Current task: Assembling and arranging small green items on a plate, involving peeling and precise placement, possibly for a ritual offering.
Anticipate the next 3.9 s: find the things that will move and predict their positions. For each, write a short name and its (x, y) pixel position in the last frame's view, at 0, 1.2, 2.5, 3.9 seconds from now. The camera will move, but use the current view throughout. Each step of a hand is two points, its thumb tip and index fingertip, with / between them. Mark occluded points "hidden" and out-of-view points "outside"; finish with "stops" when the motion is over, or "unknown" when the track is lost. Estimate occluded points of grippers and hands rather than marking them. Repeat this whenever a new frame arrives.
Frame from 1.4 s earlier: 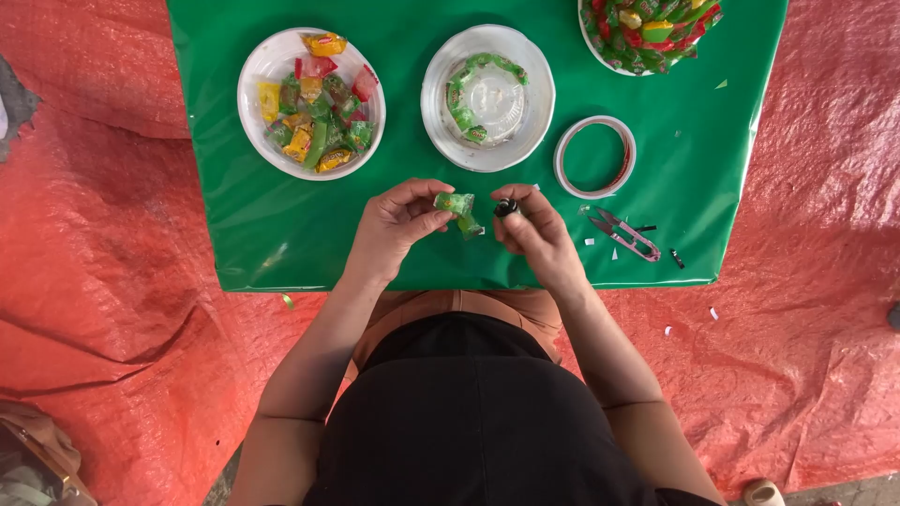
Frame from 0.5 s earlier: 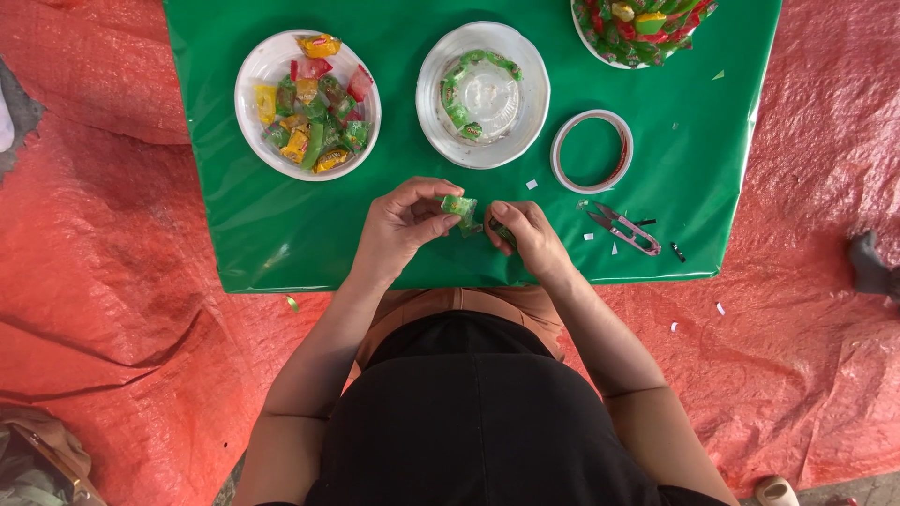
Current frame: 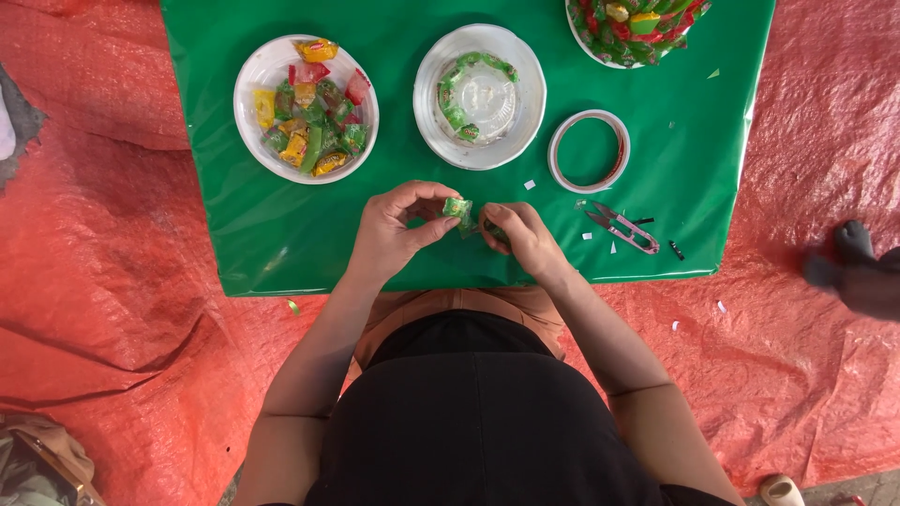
green wrapped candy: (457, 208) (462, 211) (461, 213) (495, 257)
left hand: (458, 226)/(453, 194) (461, 224)/(456, 195) (460, 225)/(457, 199) (483, 261)/(490, 177)
right hand: (484, 202)/(493, 246) (483, 197)/(483, 246) (486, 190)/(478, 242) (502, 242)/(491, 232)

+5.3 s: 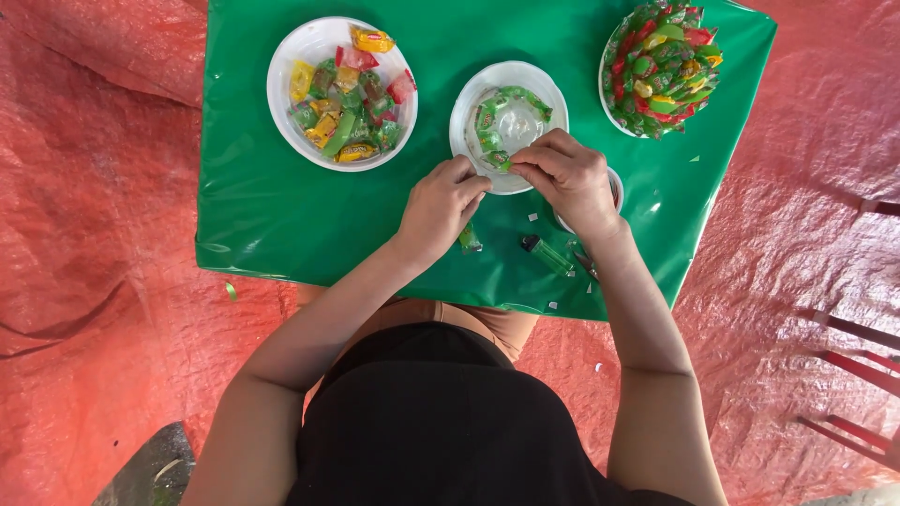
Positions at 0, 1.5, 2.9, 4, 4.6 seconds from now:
green wrapped candy: (499, 162) (502, 160) (481, 166) stops
green wrapped candy: (468, 240) (468, 240) (468, 240) (485, 250) hidden
left hand: (480, 183)/(485, 182) (481, 182)/(488, 185) (452, 219)/(453, 198) (473, 253)/(482, 233) (528, 264)/(532, 258)
right hand: (514, 162)/(515, 159) (508, 175)/(539, 161) (526, 214)/(525, 198) (524, 260)/(520, 248) (582, 281)/(605, 262)

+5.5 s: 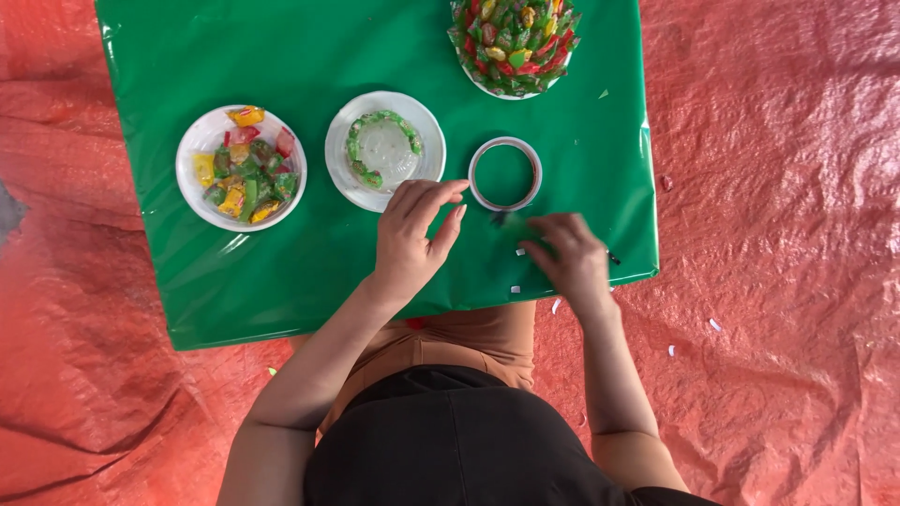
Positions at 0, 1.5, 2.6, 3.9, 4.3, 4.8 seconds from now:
green lighter: (513, 225) (586, 190) stops
pink thread snips: hidden (539, 234) (521, 220) (520, 218) (532, 217) (544, 222)
small piece of white tape: hidden hidden (514, 206) (517, 206) (531, 204) (544, 205)
left hand: (463, 204)/(470, 180) (502, 226)/(496, 217) (504, 222)/(497, 212) (509, 223)/(503, 212) (511, 221)/(507, 210) (532, 216)/(533, 204)
right hand: (524, 242)/(531, 223) (506, 214)/(522, 204) (522, 226)/(522, 200) (524, 221)/(525, 200) (534, 221)/(535, 201) (546, 226)/(551, 209)

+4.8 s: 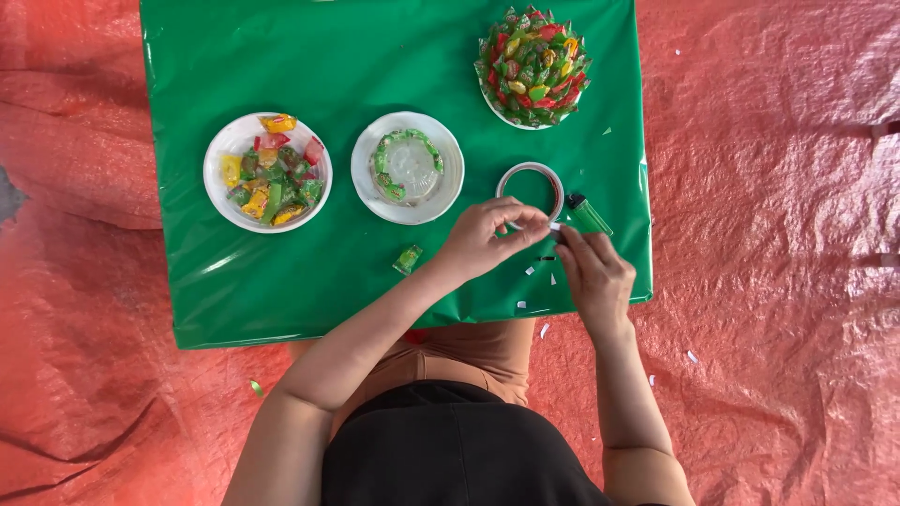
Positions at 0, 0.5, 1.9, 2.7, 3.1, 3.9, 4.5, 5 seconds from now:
green wrapped candy: (406, 259) (406, 259) (406, 259) (406, 259) (412, 265) (434, 253) (413, 233) (403, 224)
pink thread snips: (561, 239) (532, 242) (521, 262) (497, 252) (513, 266) stops
small piece of white tape: (554, 226) (526, 230) (506, 245) hidden hidden (473, 179) (473, 201) (431, 232)
left hand: (547, 234)/(547, 224) (520, 238)/(522, 231) (488, 267)/(496, 247) (431, 252)/(430, 226) (420, 267)/(415, 258) (436, 264)/(434, 243) (413, 246)/(406, 226) (402, 240)/(388, 215)
right hand: (555, 245)/(560, 231) (528, 249)/(534, 231) (504, 256)/(508, 247) (521, 250)/(522, 249) (463, 265)/(471, 241) (442, 249)/(477, 182) (467, 242)/(482, 205) (439, 232)/(436, 229)

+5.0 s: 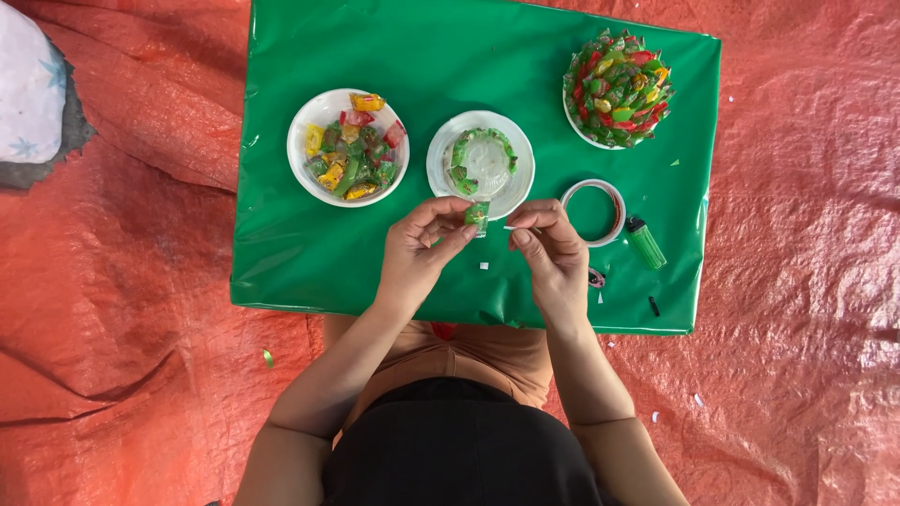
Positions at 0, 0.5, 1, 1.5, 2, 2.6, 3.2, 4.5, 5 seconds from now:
green wrapped candy: (477, 216) (474, 216) (476, 222) (489, 231) (491, 227) (496, 241) (488, 231) (485, 243) (485, 233)
small piece of white tape: (509, 228) (516, 223) (487, 227) (496, 224) (532, 196) (532, 177) (491, 237) (487, 237) (485, 231)
left hand: (476, 231)/(466, 205) (474, 229)/(466, 206) (476, 236)/(467, 215) (484, 237)/(480, 222) (489, 231)/(486, 223) (481, 233)/(486, 234) stops
right hand: (518, 229)/(514, 225) (531, 228)/(523, 226) (496, 226)/(497, 224) (506, 227)/(503, 229) (496, 231)/(536, 196) (504, 227)/(537, 181) (497, 235)/(500, 233) stops

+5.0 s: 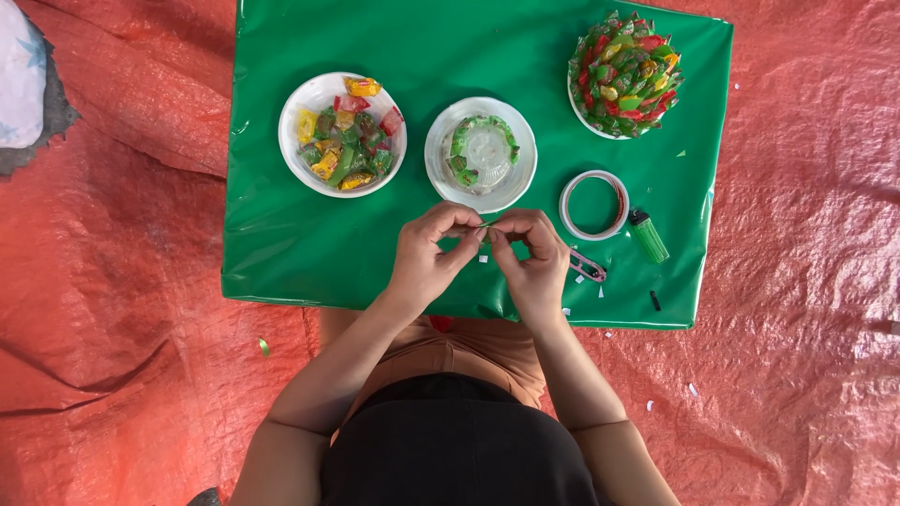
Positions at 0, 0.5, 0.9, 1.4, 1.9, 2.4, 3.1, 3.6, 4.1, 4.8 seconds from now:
green wrapped candy: (485, 229) (483, 242) (487, 248) (491, 234) (487, 224) (492, 225) (487, 225) (485, 235) (482, 241) (477, 237)
small piece of white tape: (485, 225) (488, 224) (491, 224) (494, 223) (494, 214) hidden hidden (499, 223) (497, 239) (494, 259)
left hand: (478, 230)/(479, 227) (479, 240)/(479, 238) (482, 243)/(482, 239) (481, 230)/(478, 222) (480, 222)/(480, 216) (488, 229)/(488, 228) (482, 230)/(482, 224) (476, 231)/(475, 230) (470, 233)/(468, 223) (462, 235)/(460, 226)
right hand: (493, 229)/(497, 229) (490, 238)/(493, 236) (494, 243)/(498, 240) (512, 223)/(504, 223) (497, 223)/(497, 219) (499, 225)/(500, 225) (498, 226)/(496, 226) (511, 224)/(505, 224) (514, 244)/(503, 239) (506, 270)/(525, 273)

